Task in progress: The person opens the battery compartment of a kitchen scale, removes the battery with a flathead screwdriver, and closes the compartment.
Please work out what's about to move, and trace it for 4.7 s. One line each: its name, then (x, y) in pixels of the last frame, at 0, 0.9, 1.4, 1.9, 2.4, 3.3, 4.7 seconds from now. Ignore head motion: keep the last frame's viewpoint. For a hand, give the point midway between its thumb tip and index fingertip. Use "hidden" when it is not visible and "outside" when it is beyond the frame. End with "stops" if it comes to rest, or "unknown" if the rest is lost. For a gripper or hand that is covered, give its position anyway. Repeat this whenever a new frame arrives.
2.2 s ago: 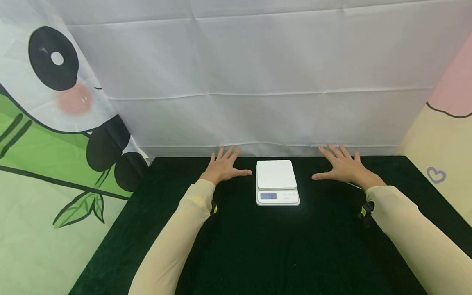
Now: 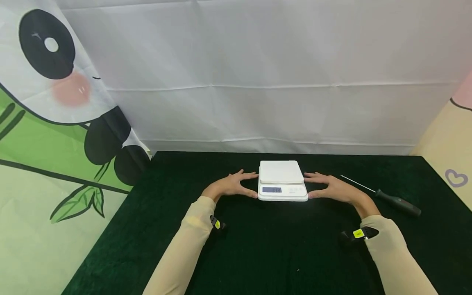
white kitchen scale: (282, 181) (284, 168) (284, 164) (283, 160) (284, 159) (283, 165) (285, 181)
white battery cover: hidden hidden hidden hidden (270, 162) (270, 164) (271, 178)
left hand: (251, 184) (251, 173) (252, 165) (254, 161) (256, 161) (256, 167) (256, 169)
right hand: (298, 186) (303, 172) (301, 165) (298, 164) (300, 162) (299, 168) (300, 181)

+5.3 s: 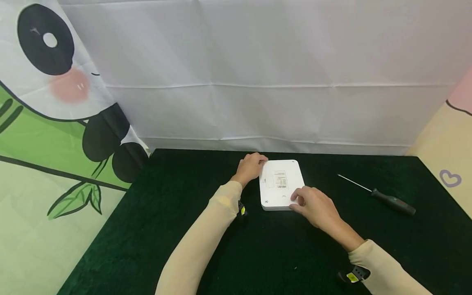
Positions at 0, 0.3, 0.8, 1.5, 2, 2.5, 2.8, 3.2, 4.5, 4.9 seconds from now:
white battery cover: (269, 179) (269, 180) (268, 184) (271, 189) (277, 193) (285, 194) (285, 195) (284, 195) (286, 188) (286, 187)
left hand: (259, 161) (257, 161) (252, 164) (247, 174) (246, 180) (250, 183) (250, 185) (257, 185) (262, 184) unknown
right hand: (284, 203) (288, 204) (297, 201) (308, 197) (309, 189) (309, 181) (307, 177) (280, 190) (281, 185) (283, 190)

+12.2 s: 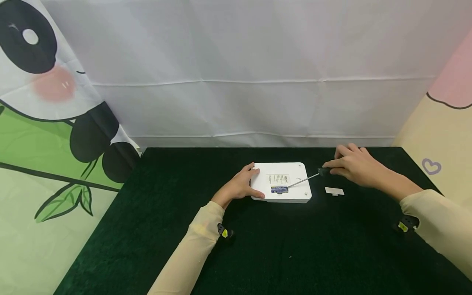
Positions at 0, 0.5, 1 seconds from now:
dark-handled flathead screwdriver: (324, 172) (329, 182) (329, 186)
right hand: (320, 170) (325, 181) (326, 186)

